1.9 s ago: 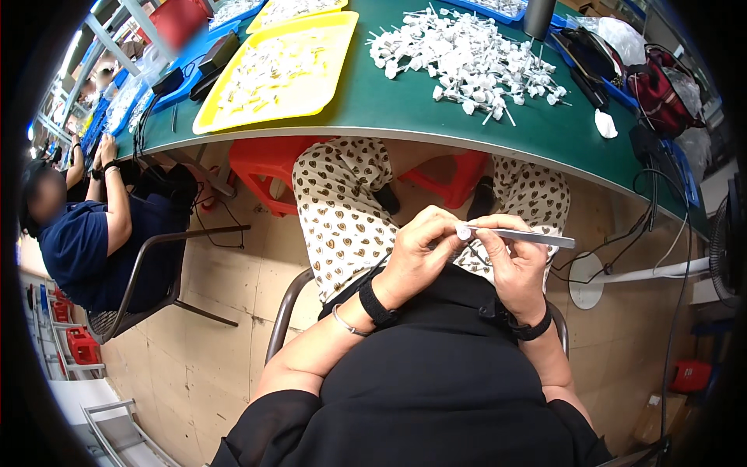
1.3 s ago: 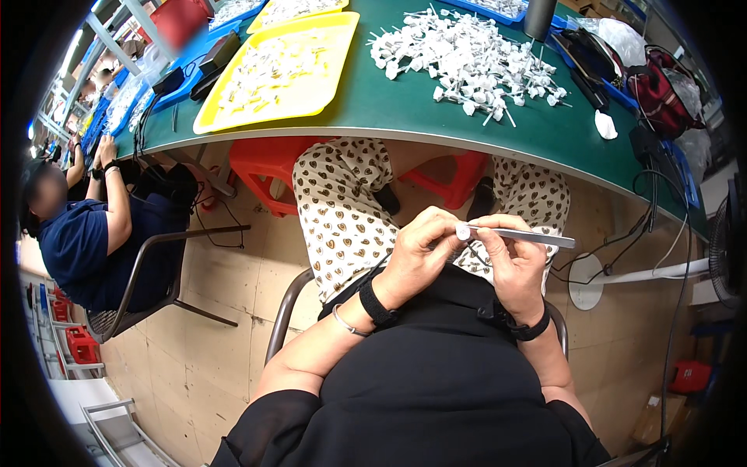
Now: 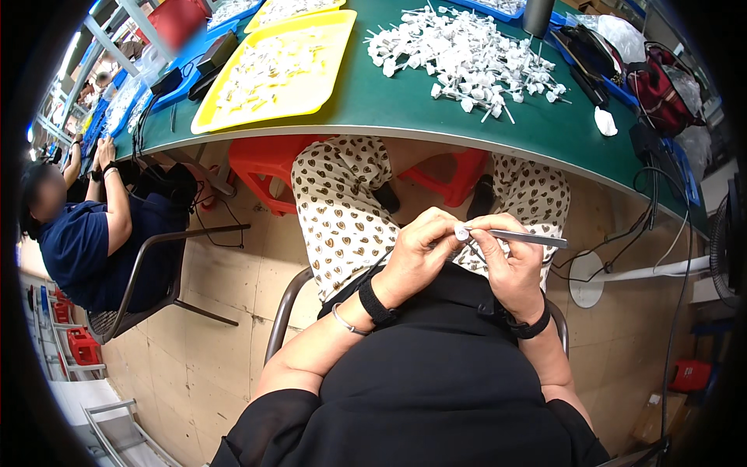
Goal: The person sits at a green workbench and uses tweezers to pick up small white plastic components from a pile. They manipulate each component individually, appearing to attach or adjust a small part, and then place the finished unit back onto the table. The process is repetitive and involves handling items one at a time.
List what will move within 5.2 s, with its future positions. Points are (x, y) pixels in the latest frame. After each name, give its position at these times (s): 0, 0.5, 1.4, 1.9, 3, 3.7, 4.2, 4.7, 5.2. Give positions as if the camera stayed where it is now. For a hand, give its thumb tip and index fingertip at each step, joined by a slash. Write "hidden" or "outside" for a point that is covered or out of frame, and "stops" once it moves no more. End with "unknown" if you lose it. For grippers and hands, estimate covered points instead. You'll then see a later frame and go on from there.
metal tweezers: (518, 236) (519, 235) (527, 223) (519, 231) (528, 214) (544, 209) (548, 209) (532, 213) (528, 227)
white plastic stemmed component: hidden hidden hidden hidden hidden hidden hidden (443, 195) (455, 215)
left hand: (461, 237)/(463, 229) (461, 237)/(465, 227) (458, 231)/(461, 226) (459, 230)/(463, 224) (439, 222)/(452, 212) (418, 91)/(431, 75) (407, 66)/(404, 65) (449, 200)/(450, 184) (457, 221)/(459, 208)
right hand: (474, 230)/(472, 225) (474, 230)/(474, 226) (486, 224)/(484, 212) (477, 230)/(474, 218) (507, 211)/(497, 202) (523, 204)/(515, 197) (524, 204)/(516, 197) (509, 208)/(501, 202) (494, 226)/(490, 211)

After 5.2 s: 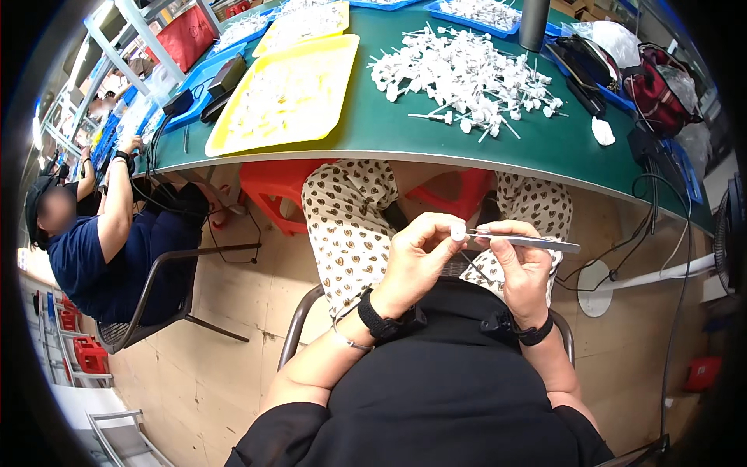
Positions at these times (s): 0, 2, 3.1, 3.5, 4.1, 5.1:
white plastic stemmed component: (458, 232) (463, 243) stops
left hand: (459, 238)/(461, 225) (464, 247)/(464, 243) stops
right hand: (494, 241)/(490, 227) (481, 243)/(480, 235) stops

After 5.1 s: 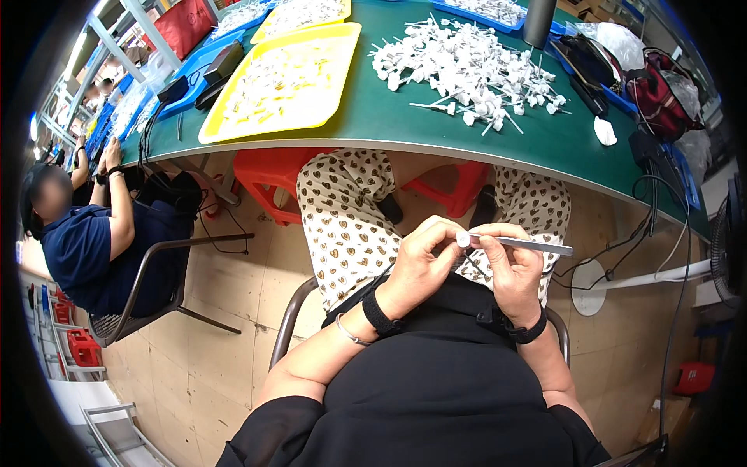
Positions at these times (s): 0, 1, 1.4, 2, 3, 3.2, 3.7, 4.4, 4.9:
metal tweezers: (523, 244) (523, 245) (521, 243) (514, 249) (520, 241) (520, 240) (525, 242) (524, 246) (516, 259)

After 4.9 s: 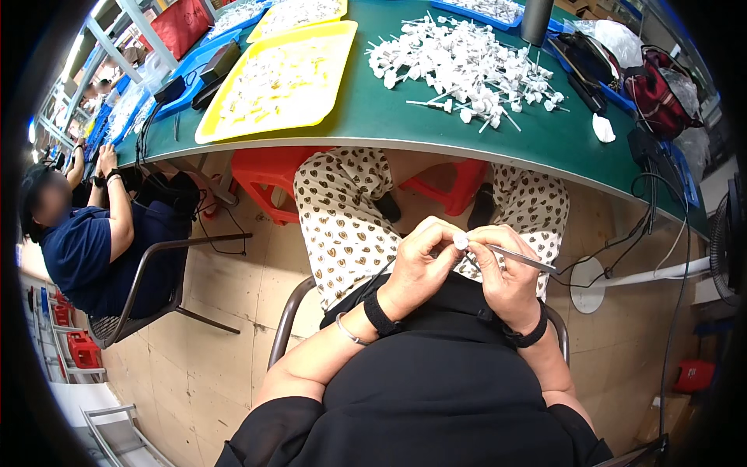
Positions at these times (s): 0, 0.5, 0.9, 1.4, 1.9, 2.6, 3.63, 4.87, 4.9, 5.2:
metal tweezers: (515, 257) (523, 253) (518, 261) (521, 239) (521, 238) (520, 237) (521, 237) (526, 234) stops
right hand: (474, 243)/(474, 238) (482, 241)/(484, 231) (471, 247)/(474, 240) (478, 243)/(475, 238) (483, 240)/(478, 231) (479, 239)/(476, 233) (485, 238)/(482, 230) stops

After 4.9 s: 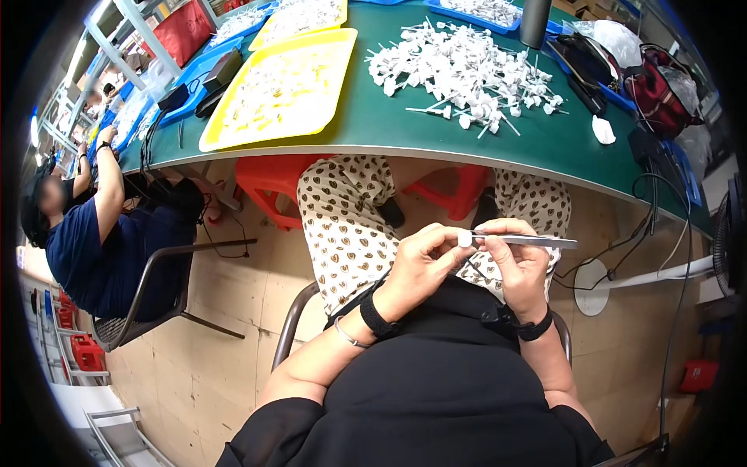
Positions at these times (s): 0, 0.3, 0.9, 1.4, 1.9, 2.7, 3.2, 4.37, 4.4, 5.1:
metal tweezers: (525, 239) (527, 241) (527, 239) (526, 240) (528, 239) (535, 236) (539, 232) (525, 242) (525, 242) (523, 250)
white plastic stemmed component: (440, 112) (440, 112) (440, 112) (440, 112) (440, 112) (440, 112) (440, 156) (466, 241) stops
left hand: (466, 250)/(467, 234) (468, 255)/(467, 231) (463, 249)/(460, 229) (462, 249)/(460, 238) (459, 241)/(457, 231) (432, 117)/(429, 107) (437, 168)/(440, 158) (461, 246)/(466, 237) stops
right hand: (486, 239)/(484, 229) (487, 239)/(485, 231) (489, 237)/(487, 229) (488, 239)/(487, 229) (494, 236)/(492, 226) (500, 233)/(498, 222) (507, 229)/(502, 219) (486, 238)/(481, 231) (487, 238)/(481, 231) (481, 241)/(479, 235)

